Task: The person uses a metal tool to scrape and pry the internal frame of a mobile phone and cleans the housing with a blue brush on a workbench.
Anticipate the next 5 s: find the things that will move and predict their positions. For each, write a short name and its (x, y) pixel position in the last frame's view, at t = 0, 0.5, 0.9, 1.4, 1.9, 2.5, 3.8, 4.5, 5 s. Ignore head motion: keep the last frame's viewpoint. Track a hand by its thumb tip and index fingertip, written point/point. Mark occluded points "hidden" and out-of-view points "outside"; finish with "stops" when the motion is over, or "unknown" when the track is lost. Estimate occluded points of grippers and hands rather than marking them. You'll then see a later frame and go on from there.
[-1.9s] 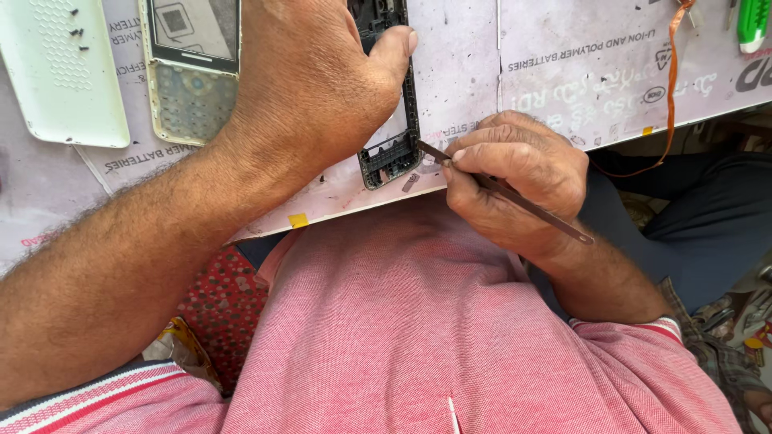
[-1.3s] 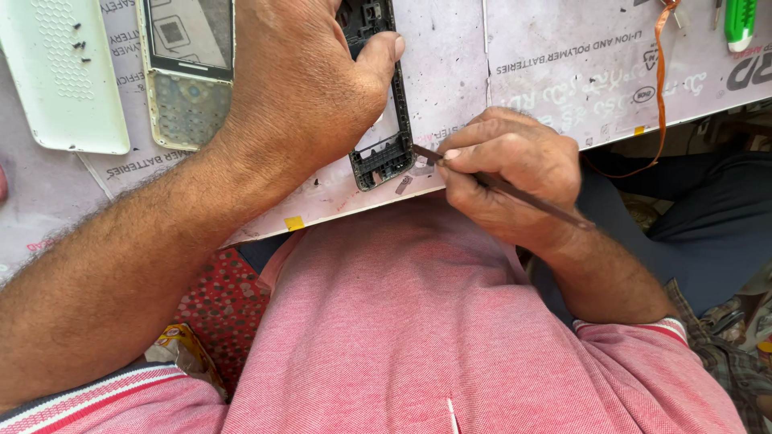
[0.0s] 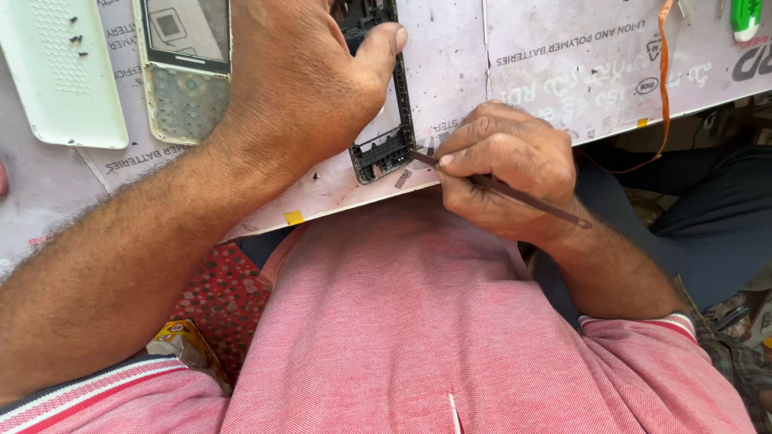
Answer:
black phone inner frame: (375, 84) (370, 85) (371, 84) (370, 82) (372, 77) (371, 75) (373, 57) stops
flat metal blade tool: (502, 189) (508, 182) (504, 185) (499, 185) (502, 187) (483, 192) (488, 190) stops
left hand: (394, 34)/(358, 22) (390, 39)/(363, 13) (389, 39)/(368, 7) (388, 40)/(371, 9) (394, 24)/(346, 44) (388, 25)/(359, 21) (396, 1)/(357, 10) (390, 4)/(356, 3) (389, 1)/(351, 16)

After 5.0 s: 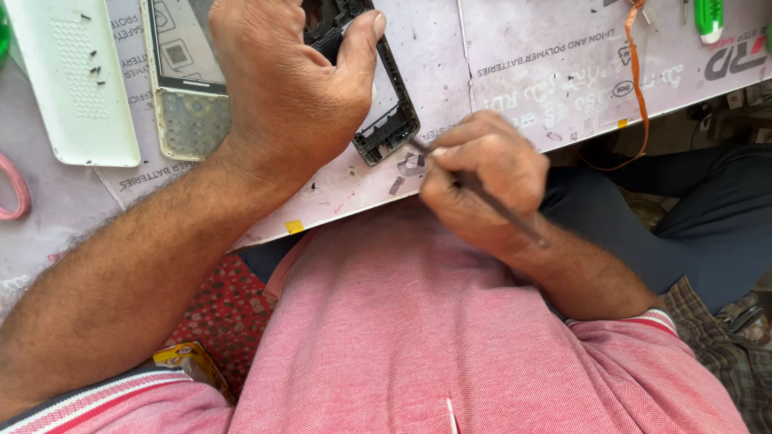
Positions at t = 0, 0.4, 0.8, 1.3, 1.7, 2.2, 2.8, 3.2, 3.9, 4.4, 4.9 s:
black phone inner frame: (358, 71) (359, 70) (356, 69) (353, 68) (355, 68) (356, 69) (356, 63) (359, 61) (368, 49) stops
flat metal blade tool: (479, 193) (468, 199) (468, 193) (484, 186) (480, 187) (481, 188) (479, 192) (494, 185) (489, 173) (482, 178) (494, 166)
left hand: (375, 19)/(340, 34) (376, 15)/(335, 38) (375, 15)/(339, 33) (364, 24)/outside (366, 26)/outside (378, 20)/outside (376, 18)/outside (375, 20)/outside (377, 17)/outside (379, 12)/outside (371, 3)/outside
right hand: (430, 147)/(449, 154) (424, 151)/(443, 163) (425, 152)/(443, 158) (438, 139)/(457, 149) (436, 138)/(455, 149) (434, 140)/(451, 152) (437, 143)/(454, 154) (441, 141)/(457, 147) (437, 129)/(455, 135) (437, 137)/(453, 145) (446, 126)/(468, 134)

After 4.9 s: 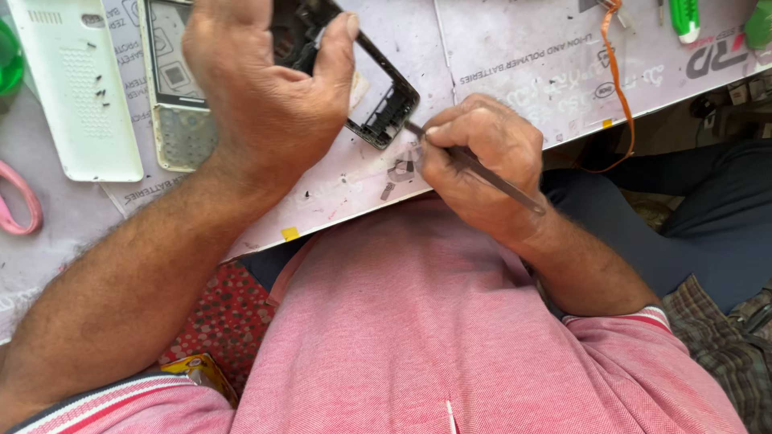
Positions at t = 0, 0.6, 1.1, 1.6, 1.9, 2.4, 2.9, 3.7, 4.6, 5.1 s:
black phone inner frame: (341, 69) (367, 85) (387, 80) (387, 116) (365, 129) (367, 141) (393, 117) (292, 45) (311, 20) (303, 69)
flat metal blade tool: (474, 168) (499, 144) (564, 118) (563, 41) (536, 78) (538, 80) (549, 33) (599, 30) (557, 62) (557, 62)
blue toothbrush: hidden hidden outside outside outside outside outside outside (523, 42) (544, 79)
left hand: (346, 29)/outside (351, 45)/(317, 19) (374, 38)/(325, 24) (373, 150)/(383, 92) (381, 134)/(366, 116) (373, 131)/(387, 112) (368, 131)/(453, 52) (362, 36)/(354, 59) (366, 61)/(347, 26) outside/(337, 29)
right hand: (427, 133)/(445, 138) (445, 106)/(464, 110) (485, 99)/(505, 95) (482, 58)/(496, 44) (450, 94)/(471, 79) (450, 95)/(466, 75) (478, 44)/(496, 27) (536, 80)/(558, 35) unknown

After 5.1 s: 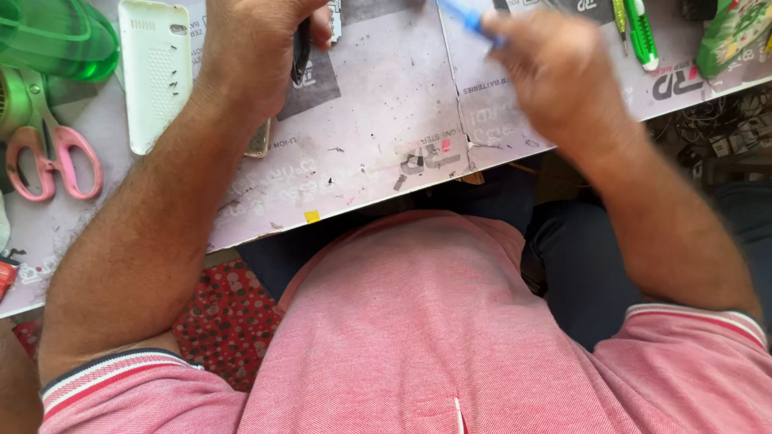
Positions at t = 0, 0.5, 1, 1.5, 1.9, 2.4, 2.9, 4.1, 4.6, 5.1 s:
black phone inner frame: (302, 42) (293, 29) (294, 11) (301, 5) outside outside outside (359, 14) outside (371, 7)
flat metal blade tool: (499, 31) (499, 31) (499, 31) (499, 31) (499, 31) (499, 31) hidden (505, 38) (465, 112) (456, 110)
blue toothbrush: (476, 23) (393, 173) (435, 147) (443, 157) (500, 101) (512, 46) outside outside stops
left hand: outside/(329, 13) outside/(314, 0) outside (344, 16)/(316, 2) (351, 18)/(321, 1) (336, 23)/outside (394, 62)/outside (379, 19)/outside outside outside
right hand: (480, 77)/(464, 53) (442, 133)/(423, 120) (479, 165)/(457, 154) (462, 216)/(447, 207) (486, 186)/(475, 179) (484, 113)/(477, 107) outside (505, 65)/(503, 54) (446, 120)/(456, 79) (425, 100)/(417, 82)

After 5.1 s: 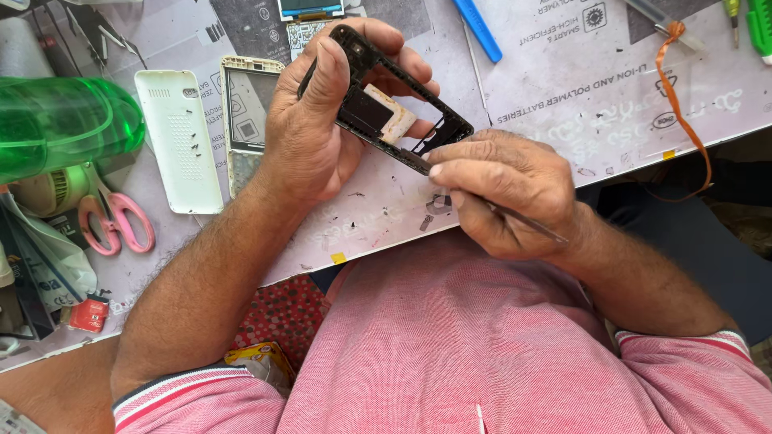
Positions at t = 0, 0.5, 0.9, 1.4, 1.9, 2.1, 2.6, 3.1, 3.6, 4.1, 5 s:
black phone inner frame: (386, 101) (384, 103) (380, 104) (379, 103) (379, 108) (379, 107) (378, 109) (376, 109) (375, 110) (382, 112) (393, 127)
flat metal blade tool: (485, 203) (480, 199) (483, 192) (482, 191) (484, 191) (464, 190) (467, 183) (467, 186) (473, 191) (466, 187) (479, 193)
left hand: (326, 60)/(381, 47) (339, 68)/(380, 51) (339, 61)/(381, 50) (348, 61)/(386, 48) (352, 66)/(390, 54) (352, 66)/(391, 54) (350, 65)/(390, 54) (353, 63)/(390, 56) (352, 65)/(388, 55) (337, 100)/(390, 38) (316, 119)/(403, 57)
right hand: (454, 180)/(442, 168) (439, 179)/(445, 168) (434, 174)/(430, 165) (430, 173)/(431, 166) (424, 174)/(425, 163) (415, 174)/(416, 162) (419, 170)/(420, 157) (418, 172)/(418, 161) (420, 169)/(421, 163) (410, 168)/(412, 158) (412, 167)/(418, 161)

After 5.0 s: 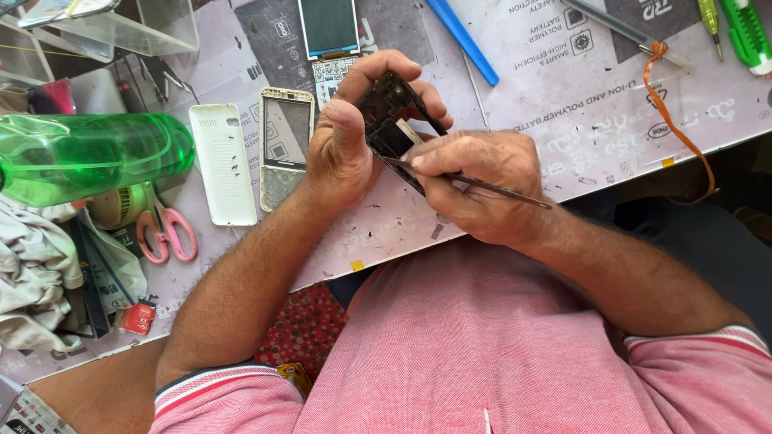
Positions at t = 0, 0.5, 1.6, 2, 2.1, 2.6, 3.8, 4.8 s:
black phone inner frame: (398, 130) (405, 137) (399, 122) (400, 119) (402, 121) (400, 119) (399, 113) (399, 120)
flat metal blade tool: (468, 182) (471, 183) (475, 193) (476, 192) (479, 191) (476, 192) (473, 202) (476, 204)
left hand: (334, 120)/(409, 75) (341, 133)/(418, 84) (337, 102)/(403, 67) (342, 99)/(407, 66) (342, 101)/(407, 67) (343, 98)/(404, 65) (342, 92)/(400, 60) (344, 91)/(401, 65)
right hand: (417, 166)/(419, 158) (417, 167)/(420, 160) (436, 179)/(433, 175) (439, 181)/(437, 174) (439, 182)/(435, 175) (438, 180)/(437, 173) (432, 182)/(431, 177) (432, 184)/(432, 180)

